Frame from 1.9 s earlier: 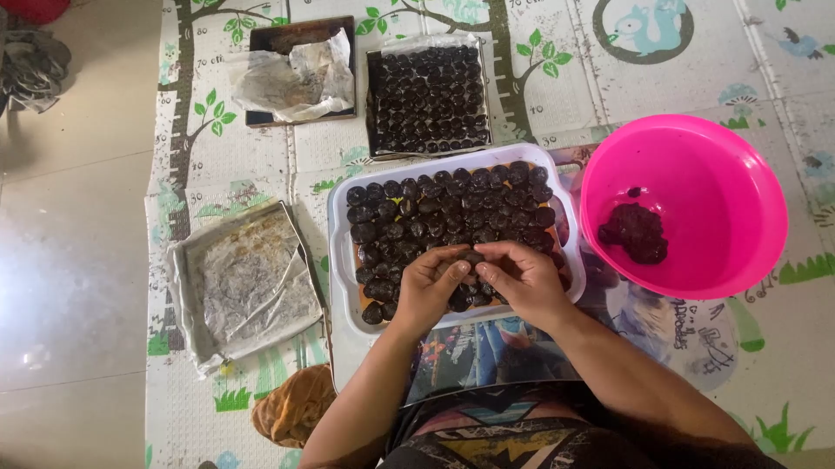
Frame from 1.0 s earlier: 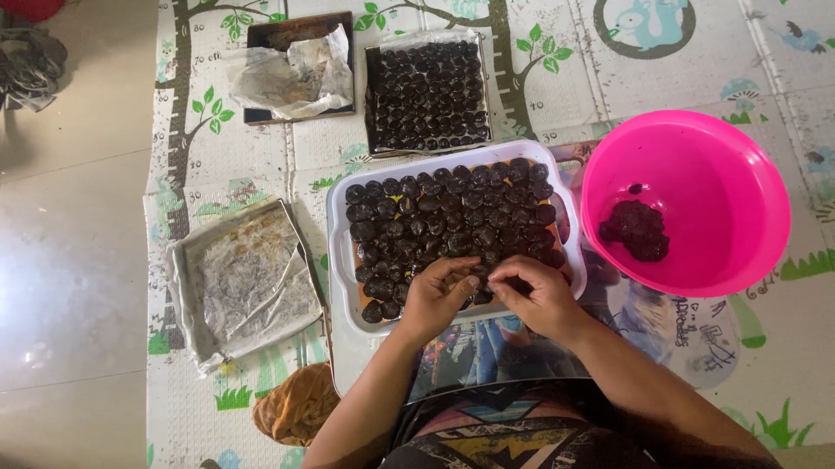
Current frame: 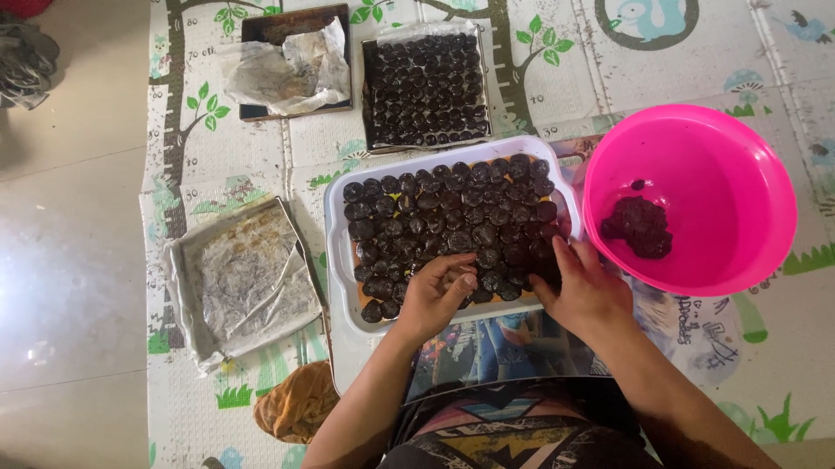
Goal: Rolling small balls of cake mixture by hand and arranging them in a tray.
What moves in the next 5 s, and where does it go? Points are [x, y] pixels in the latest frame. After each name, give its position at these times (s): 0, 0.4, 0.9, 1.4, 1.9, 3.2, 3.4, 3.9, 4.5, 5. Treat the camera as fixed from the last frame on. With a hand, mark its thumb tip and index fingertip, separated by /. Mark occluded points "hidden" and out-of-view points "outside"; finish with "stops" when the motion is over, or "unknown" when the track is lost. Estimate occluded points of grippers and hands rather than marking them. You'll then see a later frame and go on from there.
small dark cake mixture ball: hidden hidden hidden hidden hidden hidden [635, 207] [654, 184] [623, 244] [454, 161]
left hand: [469, 275]/[469, 258] [464, 274]/[464, 256] [407, 259]/[404, 243] [404, 257]/[402, 243] [407, 260]/[406, 245] [408, 261]/[406, 245] [408, 262]/[406, 247] [408, 261]/[407, 247] [444, 270]/[442, 252] [456, 155]/[462, 149]
right hand: [535, 281]/[557, 239] [516, 293]/[527, 250] [637, 185]/[652, 154] [602, 201]/[615, 204] [611, 237]/[602, 211] [622, 219]/[602, 219] [637, 225]/[639, 217] [657, 181]/[639, 165] [620, 268]/[614, 235] [458, 163]/[449, 141]

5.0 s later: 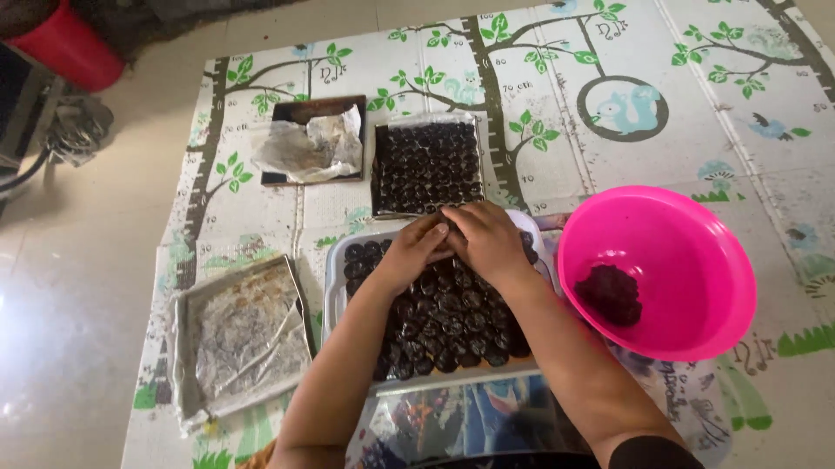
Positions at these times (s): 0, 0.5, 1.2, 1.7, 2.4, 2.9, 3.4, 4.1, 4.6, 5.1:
small dark cake mixture ball: [446, 228] [442, 237] [442, 244] [439, 230] [435, 242] [440, 244] stops
left hand: [447, 223]/[454, 218] [433, 231]/[443, 229] [435, 235]/[441, 231] [438, 237]/[438, 223] [429, 229]/[439, 236] [433, 233]/[440, 242] [438, 241]/[438, 244] [431, 238]/[434, 256] [431, 236]/[434, 255] [438, 243]/[440, 249]
right hand: [450, 230]/[442, 211] [441, 245]/[436, 226] [434, 255]/[436, 229] [445, 235]/[435, 215] [433, 246]/[429, 228] [433, 248]/[431, 231] [434, 245]/[429, 227] [431, 251]/[428, 231] stops

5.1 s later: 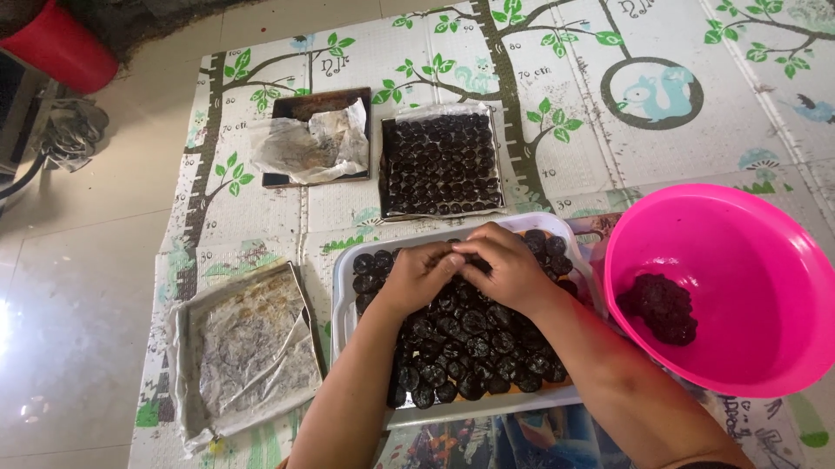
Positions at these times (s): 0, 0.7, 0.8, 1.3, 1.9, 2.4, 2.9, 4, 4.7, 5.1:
small dark cake mixture ball: [467, 259] [464, 250] [461, 255] [456, 251] [460, 255] [457, 251] [458, 247] stops
left hand: [460, 255]/[461, 261] [458, 248]/[459, 247] [448, 248]/[455, 254] [448, 241]/[460, 244] [457, 250]/[460, 245] [455, 248]/[458, 244] [457, 249]/[458, 232] [441, 238]/[456, 231] [445, 240]/[452, 248] [449, 243]/[452, 236]
right hand: [456, 261]/[454, 245] [452, 268]/[452, 235] [453, 258]/[449, 239] [461, 250]/[452, 236] [460, 252]/[456, 246] [460, 255]/[452, 239] [462, 251]/[455, 235] [463, 245]/[457, 230] stops

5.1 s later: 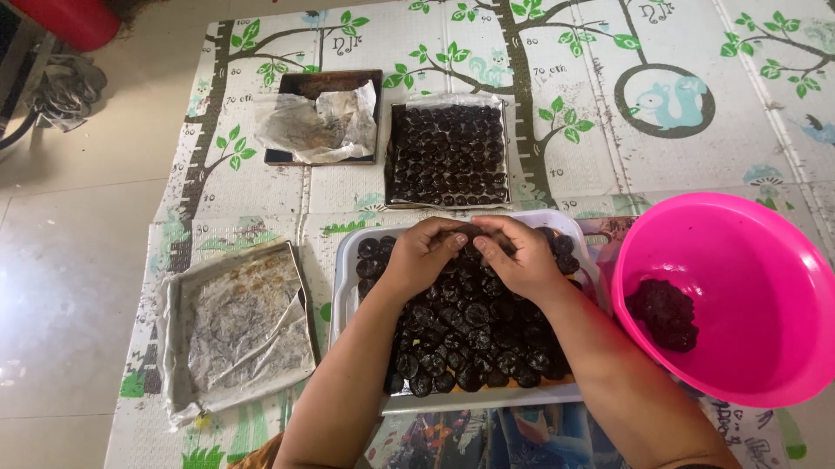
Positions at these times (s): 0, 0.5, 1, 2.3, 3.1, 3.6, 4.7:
left hand: [461, 234]/[463, 227] [467, 247]/[466, 225] [466, 238]/[467, 229] [456, 236]/[461, 248] [461, 238]/[465, 235] [459, 231]/[465, 253] [359, 230]/[445, 197]
right hand: [479, 241]/[475, 224] [476, 236]/[474, 228] [473, 242]/[470, 231] [467, 250]/[462, 226] [469, 248]/[467, 220] [472, 252]/[462, 224] [425, 438]/[418, 295]

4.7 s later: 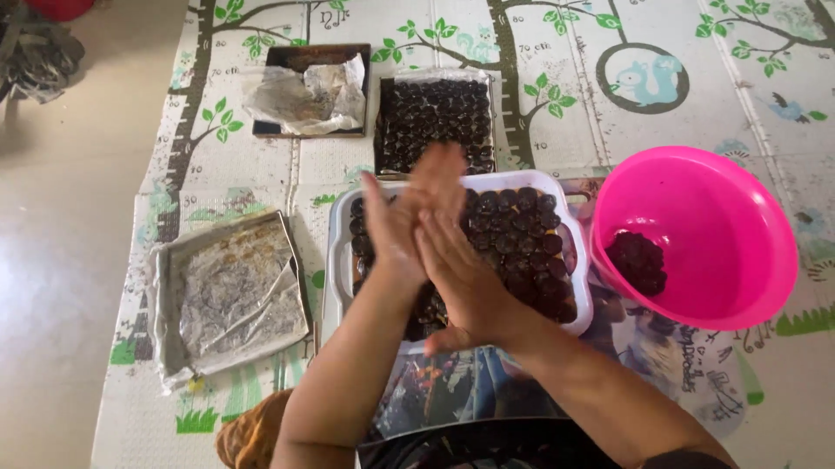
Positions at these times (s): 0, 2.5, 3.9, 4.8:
left hand: [358, 171]/[439, 145] [435, 235]/[459, 173] [477, 228]/[481, 216] [461, 220]/[467, 211]
right hand: [422, 362]/[414, 233] [408, 305]/[431, 185] [472, 251]/[479, 188] [479, 249]/[483, 204]

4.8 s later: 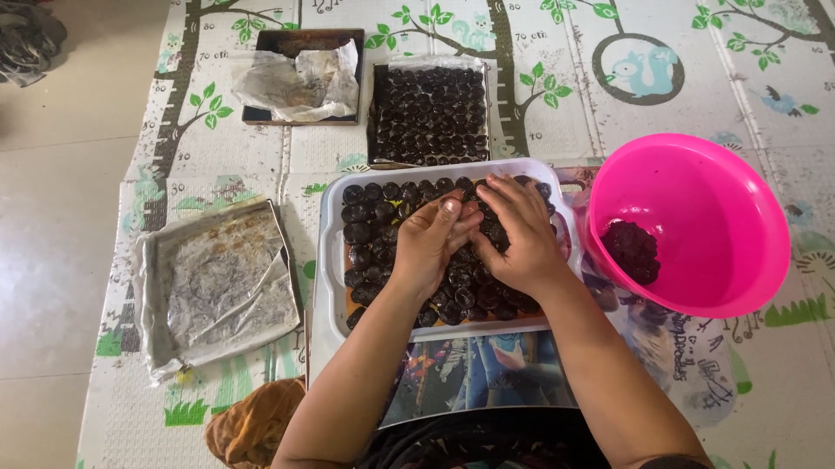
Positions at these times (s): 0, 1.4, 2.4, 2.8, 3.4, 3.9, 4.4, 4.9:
small dark cake mixture ball: [470, 197] [465, 243] [522, 183] [534, 168] stops
left hand: [454, 204]/[460, 195] [468, 245]/[462, 225] [459, 242]/[442, 212] [477, 280]/[445, 226] stops
right hand: [472, 234]/[476, 188] [477, 265]/[483, 231] [495, 231]/[518, 191] [491, 202]/[535, 169] [466, 252]/[491, 201] [639, 275]/[618, 224] [635, 257]/[651, 262] [650, 255]/[647, 242]

